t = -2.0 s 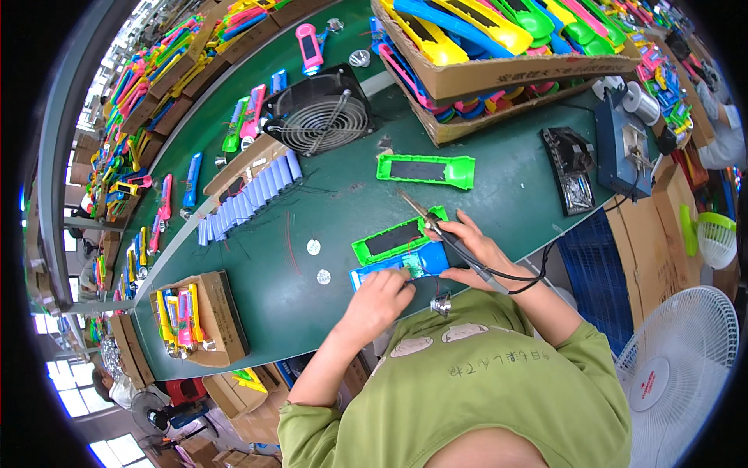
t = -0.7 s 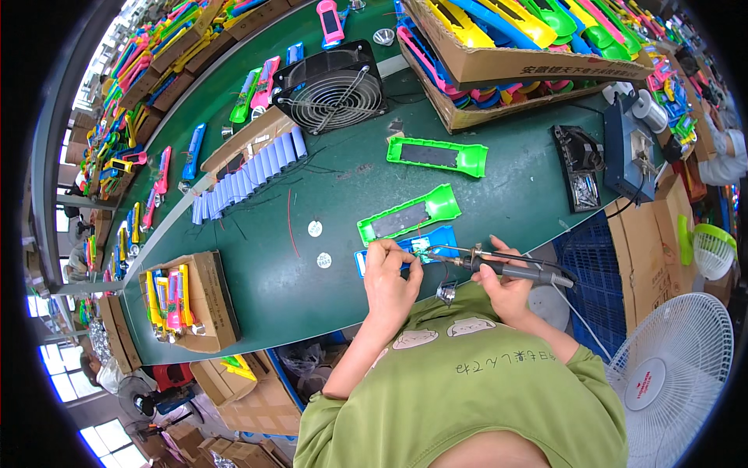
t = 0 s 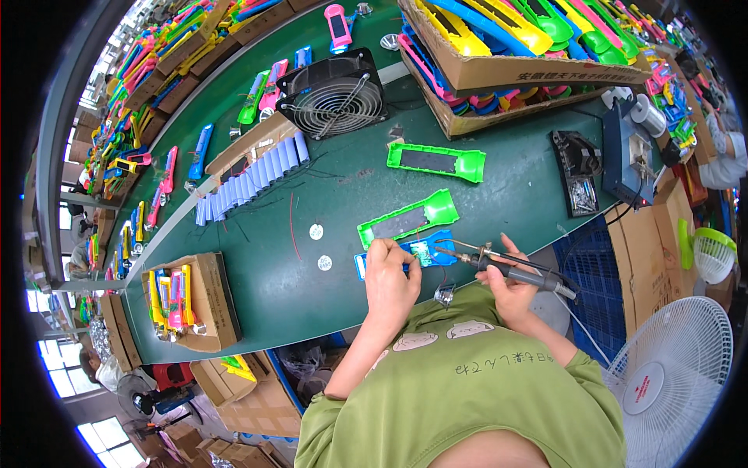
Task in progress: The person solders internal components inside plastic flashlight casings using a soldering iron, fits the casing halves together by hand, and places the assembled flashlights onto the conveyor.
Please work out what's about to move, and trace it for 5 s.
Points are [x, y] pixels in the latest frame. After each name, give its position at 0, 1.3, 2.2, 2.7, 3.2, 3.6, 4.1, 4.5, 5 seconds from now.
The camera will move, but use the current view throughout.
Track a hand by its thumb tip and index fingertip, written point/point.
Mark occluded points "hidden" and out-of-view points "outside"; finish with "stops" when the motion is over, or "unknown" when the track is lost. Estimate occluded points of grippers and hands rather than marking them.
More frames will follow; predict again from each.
soldering iron: [510, 270] [505, 277] [501, 278] [513, 228] [478, 200] [498, 211] [496, 211] [498, 214] [492, 207]
blue flashlight casing with circuit: [407, 254] [407, 254] [406, 256] [409, 254] [406, 259] [380, 220] [314, 23] [342, 22] [342, 22]
green flashlight cover with solar panel: [408, 219] [408, 219] [408, 219] [408, 219] [401, 224] [366, 195] [302, 23] [327, 22] [327, 22]
green flashlight cover with solar panel: [436, 161] [436, 161] [436, 161] [436, 161] [449, 165] [467, 184] [471, 198] [474, 198] [470, 190]
pink flashlight casing with circuit: [272, 87] [272, 87] [272, 87] [272, 87] [272, 87] [272, 87] [272, 87] [290, 48] [205, 20]
left hand: [412, 264]/[408, 263] [411, 276]/[415, 264] [412, 279]/[417, 266] [410, 271]/[412, 258] [362, 250]/[357, 234] [356, 241]/[326, 226] [315, 36]/[298, 43] [318, 58]/[315, 54] [226, 51]/[228, 37]
right hand: [486, 269]/[491, 258] [482, 277]/[486, 265] [478, 276]/[481, 265] [495, 225]/[497, 207] [484, 203]/[469, 182] [505, 220]/[497, 201] [506, 228]/[498, 212] [507, 230]/[498, 211] [501, 225]/[494, 204]

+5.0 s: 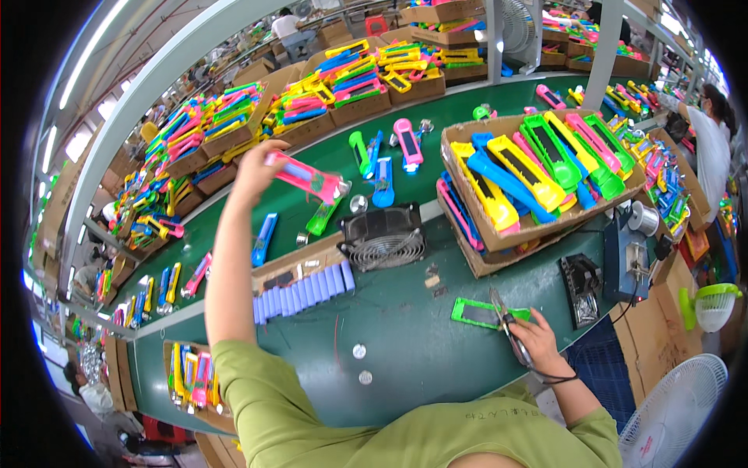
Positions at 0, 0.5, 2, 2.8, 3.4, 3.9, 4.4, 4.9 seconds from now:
soldering iron: [510, 328] [520, 331] [498, 346] [522, 361] [519, 352] [510, 353] [528, 349] [512, 348]
green flashlight cover with solar panel: [491, 315] [490, 314] [455, 358] [464, 359] [465, 359] [459, 358] [440, 359] [441, 358]
pink flashlight casing with circuit: [306, 178] [431, 379] [439, 385] [439, 385] [439, 385] [434, 385] stops
left hand: [285, 166]/[286, 152] [401, 384]/[398, 371] [430, 361]/[432, 360] [427, 361]/[428, 361] [428, 363]/[427, 361] [456, 375]/[460, 371] [445, 360]/[444, 361] [444, 359]/[443, 360]
right hand: [516, 342]/[511, 326] [519, 334]/[518, 320] [486, 350]/[484, 346] [508, 367]/[518, 349] [506, 370]/[516, 344] [499, 368]/[505, 343] [511, 357]/[515, 345] [500, 353]/[501, 346]

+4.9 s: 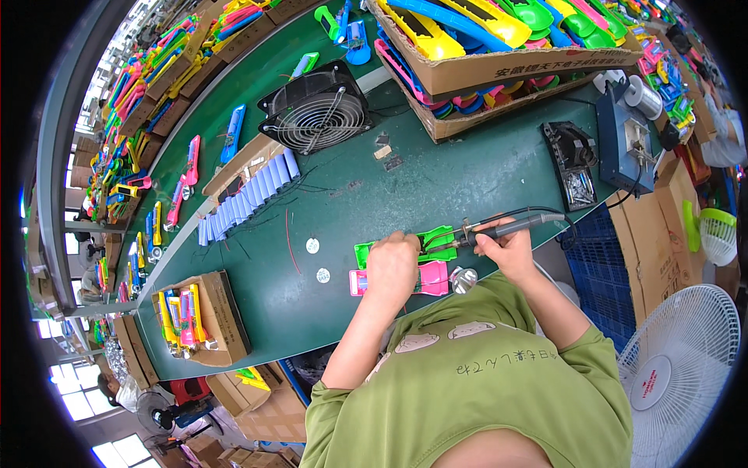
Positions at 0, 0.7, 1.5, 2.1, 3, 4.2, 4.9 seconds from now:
soldering iron: [491, 233] [446, 262] [477, 252] [504, 273] [513, 262] [507, 268] [509, 271]
green flashlight cover with solar panel: [407, 247] [405, 248] [406, 227] stops
pink flashlight casing with circuit: [400, 280] [399, 281] [407, 259] stops
left hand: [411, 248]/[410, 250] [411, 250]/[409, 249] [425, 268]/[426, 264] [414, 268]/[412, 266] [414, 265]/[410, 263] [417, 277]/[419, 264] [420, 276]/[421, 268]
right hand: [476, 239]/[477, 230] [442, 294]/[445, 248] [460, 272]/[466, 239] [484, 275]/[490, 261] [495, 265]/[500, 249] [489, 272]/[491, 258] [482, 275]/[486, 263]

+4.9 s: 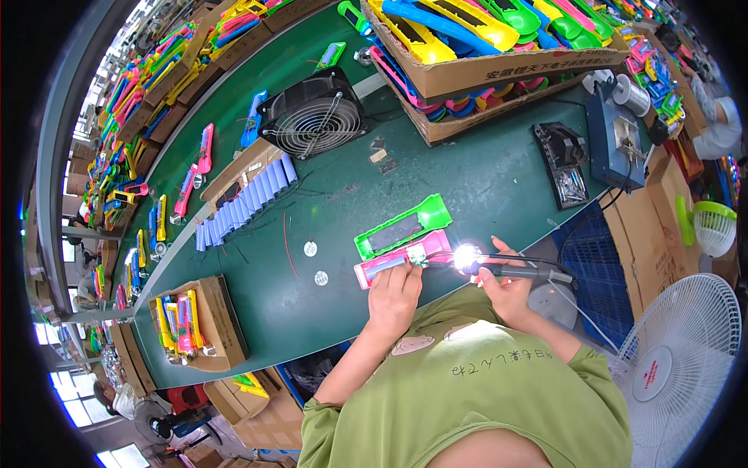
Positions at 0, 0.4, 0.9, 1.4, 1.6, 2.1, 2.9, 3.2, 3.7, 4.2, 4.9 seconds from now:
soldering iron: [505, 269] [503, 270] [510, 264] [537, 234] [540, 220] [546, 206] [550, 215] [562, 225] [532, 37] [556, 14] [485, 258]
green flashlight cover with solar panel: [402, 228] [402, 228] [402, 228] [403, 223] [400, 225] [332, 184] [266, 75] stops
pink flashlight casing with circuit: [403, 259] [403, 258] [404, 259] [403, 256] [402, 256] [356, 200] [277, 74] stops
blue flashlight casing with circuit: [254, 118] [254, 118] [254, 118] [254, 118] [254, 118] [254, 118] [293, 108] [265, 111] [357, 273] [394, 286] [402, 289]
yellow flashlight cover with solar panel: [473, 20] [473, 20] [473, 20] [473, 20] [473, 20] [473, 20] [473, 20] [473, 20] [473, 20] [464, 3] [426, 255]
left hand: [417, 277]/[418, 269] [416, 281]/[417, 267] [416, 278]/[417, 267] [360, 243]/[357, 227] [356, 245]/[356, 230] [330, 229]/[298, 219] [296, 89]/[282, 85] [261, 94]/[249, 70] [324, 268]/[312, 261] [407, 294]/[410, 285] [375, 266]/[376, 263]
right hand: [478, 274]/[482, 262] [475, 274]/[480, 262] [490, 264]/[494, 251] [525, 234]/[533, 216] [530, 215]/[537, 200] [538, 202]/[543, 189] [541, 206]/[546, 195] [553, 208]/[560, 195] [490, 42]/outside [520, 41]/outside [474, 267]/[468, 247]

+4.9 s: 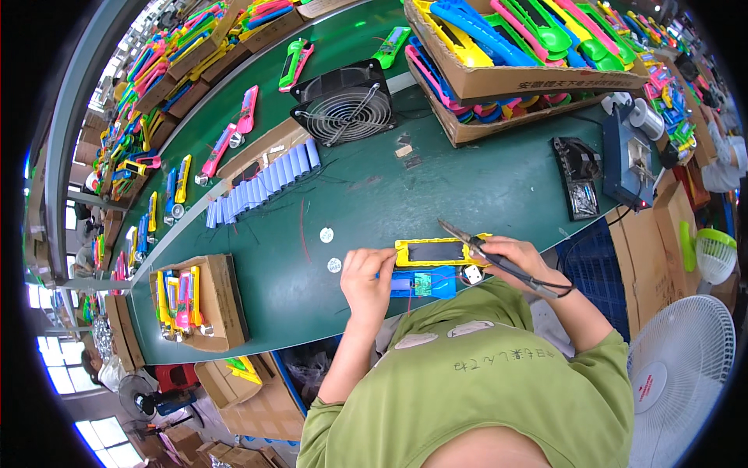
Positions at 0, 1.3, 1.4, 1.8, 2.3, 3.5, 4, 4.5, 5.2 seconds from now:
soldering iron: [498, 260] [500, 242] [510, 249] [510, 249] [508, 247] [503, 237] [519, 253] [459, 266] [491, 261]
blue flashlight casing with circuit: [411, 283] [411, 283] [411, 283] [411, 283] [408, 284] [413, 280] [413, 280] [412, 278] [420, 262]
yellow flashlight cover with solar panel: [442, 252] [437, 252] [438, 252] [442, 252] [445, 251] hidden [420, 249] [418, 247] [420, 229]
left hand: [390, 259]/[392, 255] [399, 254]/[402, 252] [398, 254]/[401, 252] [397, 254]/[400, 252] [432, 281]/[439, 273] unknown
right hand: [487, 268]/[483, 247] [480, 247]/[482, 235] [487, 253]/[493, 236] [489, 268]/[505, 235] [488, 268]/[501, 233] [488, 243]/[488, 235] [492, 257]/[494, 241] [450, 297]/[456, 250] [475, 277]/[486, 251]

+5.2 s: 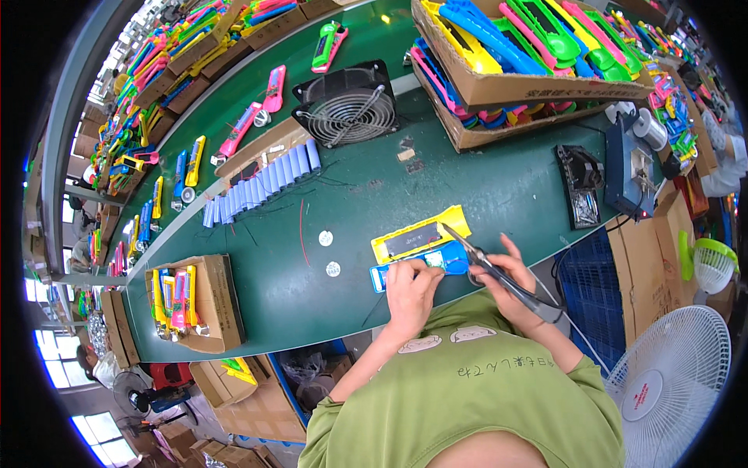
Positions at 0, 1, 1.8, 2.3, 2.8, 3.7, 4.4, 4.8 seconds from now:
soldering iron: [491, 268] [509, 281] [512, 281] [512, 285] [509, 288] [516, 282] [525, 284] [511, 286]
left hand: [438, 276]/[436, 272] [425, 278]/[423, 276] [390, 307]/[397, 296] [417, 283]/[418, 278] [425, 287]/[433, 275] unknown
right hand: [474, 284]/[487, 258] [491, 282]/[496, 271] [497, 282]/[503, 269] [494, 284]/[499, 274] [493, 288]/[499, 279] [501, 281]/[506, 267] [509, 283]/[513, 270] [494, 284]/[500, 274]

